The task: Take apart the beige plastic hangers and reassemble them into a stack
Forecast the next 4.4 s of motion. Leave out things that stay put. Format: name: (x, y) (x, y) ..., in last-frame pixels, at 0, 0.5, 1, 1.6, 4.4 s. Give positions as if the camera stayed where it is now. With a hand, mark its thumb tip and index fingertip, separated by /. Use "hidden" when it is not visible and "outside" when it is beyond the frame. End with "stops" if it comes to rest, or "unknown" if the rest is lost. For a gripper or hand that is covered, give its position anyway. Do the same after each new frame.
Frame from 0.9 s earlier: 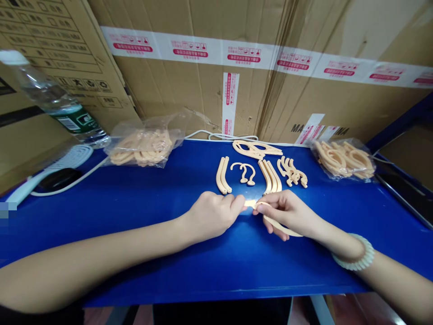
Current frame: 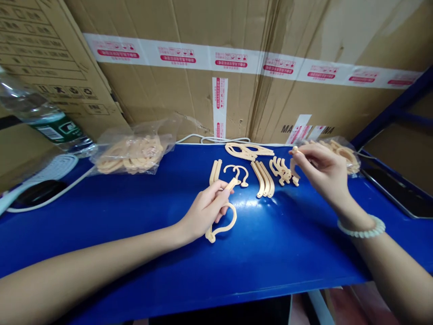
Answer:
beige folding hanger: (221, 206) (216, 200) (224, 199) (223, 192) (210, 172)
small beige hanger end piece: (294, 162) (284, 174) hidden hidden hidden
beige hanger hook: (229, 219) (232, 207) (234, 189) (258, 195) (240, 183)
left hand: (231, 188)/(232, 195) (221, 179)/(219, 184) (224, 180)/(219, 181) (242, 212)/(241, 210) (206, 199)/(214, 196)
right hand: (293, 155)/(291, 159) (290, 171)/(278, 174) (242, 222)/(231, 212) (245, 217)/(247, 212) (213, 256)/(213, 249)

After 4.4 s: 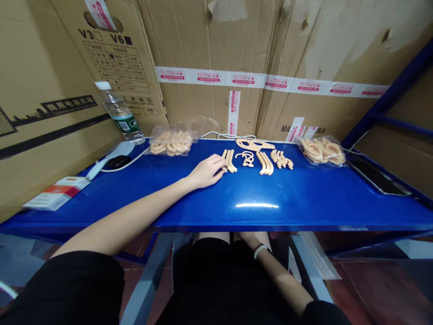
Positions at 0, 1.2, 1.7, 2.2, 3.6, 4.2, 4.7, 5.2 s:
beige folding hanger: (248, 144) (250, 146) (255, 141) (247, 156) (248, 166) (242, 184) (244, 184) (231, 180)
small beige hanger end piece: hidden hidden hidden hidden (278, 139) (274, 168) (276, 177) (298, 146)
left hand: (224, 169)/(230, 169) (249, 149)/(254, 144) (248, 144)/(255, 136) (242, 162)/(249, 147) (234, 160)/(238, 158) (247, 177)/(249, 176) (248, 174)/(243, 185) (247, 163)/(244, 178)
right hand: (225, 222)/(225, 217) (217, 235)/(216, 234) (216, 237)/(214, 235) unknown

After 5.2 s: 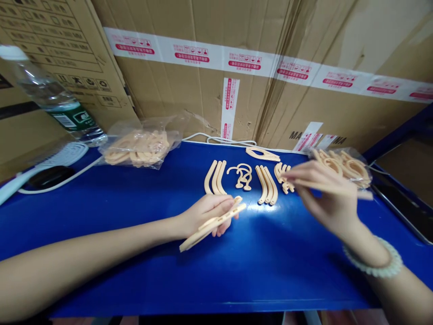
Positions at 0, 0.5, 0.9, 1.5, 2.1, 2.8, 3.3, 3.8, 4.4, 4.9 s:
beige folding hanger: (213, 224) (216, 221) (225, 217) (240, 209) (235, 205) (233, 204) (227, 196) stops
small beige hanger end piece: (332, 189) (302, 181) hidden hidden hidden hidden hidden hidden hidden hidden
curved beige hanger arm: hidden hidden hidden hidden (260, 205) (275, 198) (297, 168) (277, 186) (274, 185) (273, 183)
left hand: (239, 199)/(234, 220) (234, 192)/(236, 204) (235, 193)/(237, 196) (242, 205)/(240, 210) (237, 203)/(237, 202) (234, 189)/(233, 200) (232, 185)/(231, 197) stops
right hand: (293, 185)/(281, 187) (300, 175)/(295, 171) (282, 181)/(271, 172) (243, 229)/(240, 231) (250, 212)/(249, 215) (254, 213)/(253, 218) (290, 179)/(281, 184) (283, 194)/(278, 202) (268, 205)/(257, 191) (264, 206)/(256, 194)

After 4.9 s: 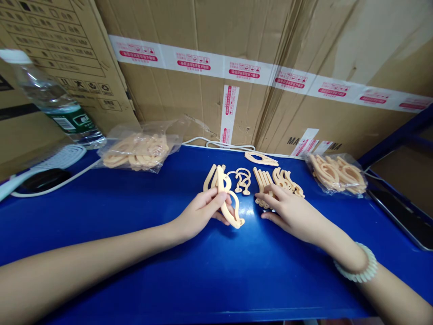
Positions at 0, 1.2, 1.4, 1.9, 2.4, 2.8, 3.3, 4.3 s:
beige folding hanger: (227, 200) (231, 197) (231, 196) (236, 196) (242, 219) (242, 220) (241, 217) (221, 210)
small beige hanger end piece: hidden hidden hidden (261, 197) (264, 234) (268, 244) (255, 226) (278, 182)
beige hanger hook: (235, 202) (236, 218) (235, 222) (230, 223) hidden hidden hidden (233, 211)
left hand: (231, 191)/(231, 203) (232, 203)/(235, 202) (231, 200)/(236, 195) (229, 199)/(237, 196) (231, 218)/(231, 214) (236, 221)/(223, 223) (239, 218)/(225, 220) (222, 186)/(218, 195)
right hand: (263, 211)/(255, 198) (250, 231)/(237, 219) (251, 229)/(239, 217) (263, 205)/(256, 188) (247, 221)/(253, 236) (245, 224)/(247, 240) (252, 231)/(247, 235) (286, 188)/(267, 176)

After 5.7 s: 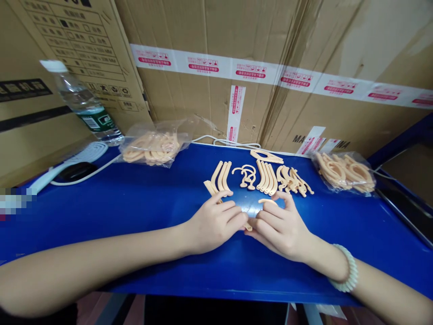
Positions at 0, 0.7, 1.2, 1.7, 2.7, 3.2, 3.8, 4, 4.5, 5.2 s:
beige folding hanger: (223, 199) (209, 169) (210, 179) hidden hidden hidden hidden hidden hidden hidden
beige hanger hook: (264, 206) (266, 193) (264, 192) (261, 192) (251, 180) hidden hidden hidden hidden hidden
bunch of curved beige hanger arms: (222, 176) (222, 176) (222, 176) (220, 180) (220, 183) (222, 185) (221, 185) (221, 185) (220, 172) (226, 167)
pile of small beige hanger end pieces: (294, 181) (294, 181) (294, 181) (294, 181) (293, 184) (303, 180) (295, 176) (295, 174) (298, 171) (301, 176)
left hand: (244, 221)/(238, 223) (219, 189)/(222, 193) (217, 195)/(214, 185) (227, 200)/(230, 181) (229, 195)/(229, 184) (228, 195)/(229, 184) (228, 195)/(229, 184) (228, 196)/(228, 184) (229, 181)/(229, 172) (250, 159)/(252, 155)
right hand: (249, 225)/(257, 229) (262, 197)/(266, 198) (261, 196)/(263, 196) (257, 198)/(257, 196) (287, 197)/(281, 185) (299, 191)/(295, 183) (287, 188)/(281, 172) (287, 184)/(279, 171) (289, 176)/(286, 164) (259, 198)/(256, 175)

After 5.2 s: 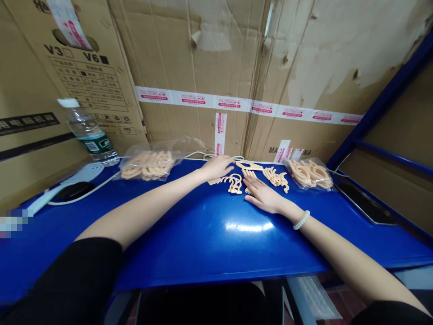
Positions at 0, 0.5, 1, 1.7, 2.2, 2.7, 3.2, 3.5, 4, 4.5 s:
beige folding hanger: (249, 165) (249, 166) (241, 153) (207, 175) (201, 174) (202, 173) (229, 194) (230, 198) (230, 198) (227, 195)
bunch of beige hanger hooks: (233, 183) (233, 183) (233, 183) (232, 181) (230, 176) (231, 167) stops
left hand: (234, 167)/(235, 165) (242, 170)/(242, 168) (236, 164)/(234, 160) (218, 182)/(216, 177) (213, 179)/(211, 177) (216, 180)/(213, 180) (231, 205)/(224, 194) (228, 200)/(224, 194) (225, 196)/(221, 192) (217, 186)/(213, 184)
right hand: (243, 198)/(240, 181) (244, 198)/(241, 181) (246, 194)/(245, 177) (223, 207)/(226, 182) (222, 186)/(222, 173) (229, 173)/(227, 171) (226, 195)/(226, 198) (230, 195)/(229, 200) (232, 193)/(233, 194) (237, 188)/(241, 190)

